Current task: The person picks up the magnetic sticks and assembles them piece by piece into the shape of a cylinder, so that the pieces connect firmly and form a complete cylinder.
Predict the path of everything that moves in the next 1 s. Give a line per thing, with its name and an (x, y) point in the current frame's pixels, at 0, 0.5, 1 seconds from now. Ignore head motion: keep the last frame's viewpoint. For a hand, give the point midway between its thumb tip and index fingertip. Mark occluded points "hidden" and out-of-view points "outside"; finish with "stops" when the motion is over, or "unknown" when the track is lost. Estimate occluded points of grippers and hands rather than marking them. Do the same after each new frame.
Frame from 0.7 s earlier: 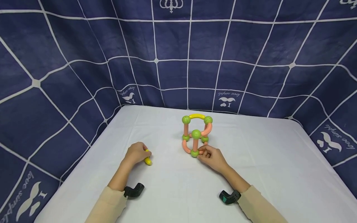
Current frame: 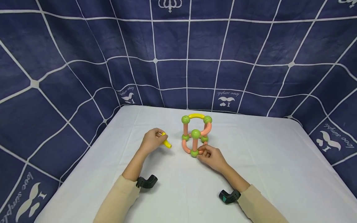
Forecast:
yellow curved magnetic stick: (167, 143) (177, 133) (184, 130)
left hand: (163, 136) (174, 127) (180, 124)

